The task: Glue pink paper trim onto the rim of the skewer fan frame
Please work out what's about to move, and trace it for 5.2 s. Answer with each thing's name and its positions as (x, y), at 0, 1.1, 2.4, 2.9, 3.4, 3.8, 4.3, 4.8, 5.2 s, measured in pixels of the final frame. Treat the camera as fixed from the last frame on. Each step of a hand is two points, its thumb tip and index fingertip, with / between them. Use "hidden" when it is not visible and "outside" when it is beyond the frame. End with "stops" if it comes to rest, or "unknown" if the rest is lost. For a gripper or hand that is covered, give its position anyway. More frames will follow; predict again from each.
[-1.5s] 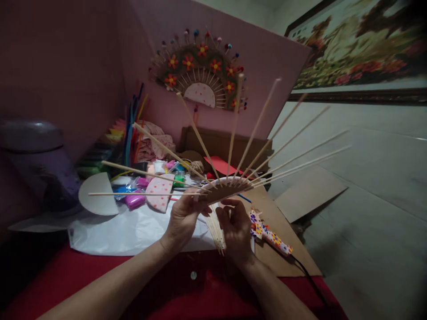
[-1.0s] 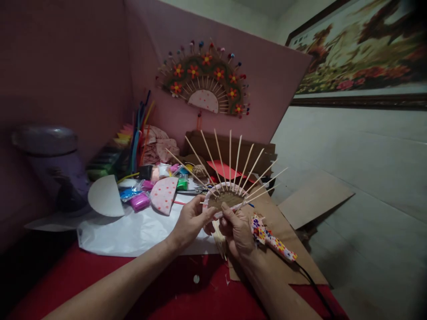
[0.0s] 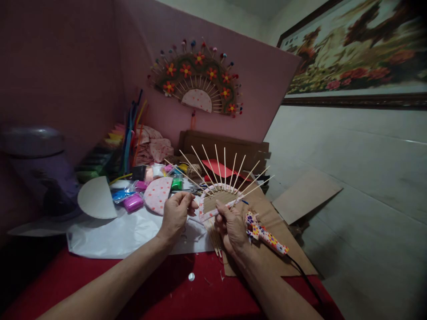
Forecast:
left hand: (195, 193)/(195, 198) (196, 203)/(208, 196) (195, 200)/(207, 189) (198, 202)/(210, 192) (195, 201)/(207, 189) (197, 194)/(210, 177) unknown
right hand: (220, 201)/(222, 211) (217, 202)/(220, 212) (218, 202)/(220, 211) (218, 202)/(220, 211) (218, 202)/(220, 211) (215, 203)/(213, 206) (216, 203)/(218, 211) (219, 201)/(223, 210) (225, 199)/(228, 209)

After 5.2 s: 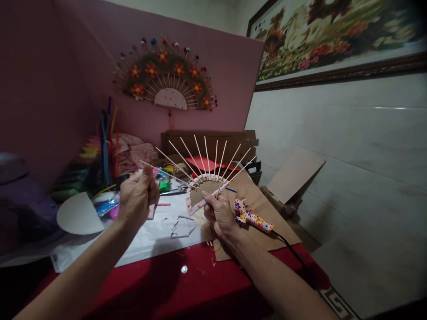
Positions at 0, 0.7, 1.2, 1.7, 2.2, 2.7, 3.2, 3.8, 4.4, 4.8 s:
cardboard fan frame with wooden skewers and pink trim: (206, 185) (206, 183) (200, 186) (196, 189) stops
left hand: (156, 167)/(152, 186) (177, 201)/(178, 203) (160, 190)/(164, 190) (159, 188)/(163, 187) stops
right hand: (205, 192)/(211, 201) (205, 193)/(211, 201) (200, 198)/(207, 207) (195, 201)/(200, 208) stops

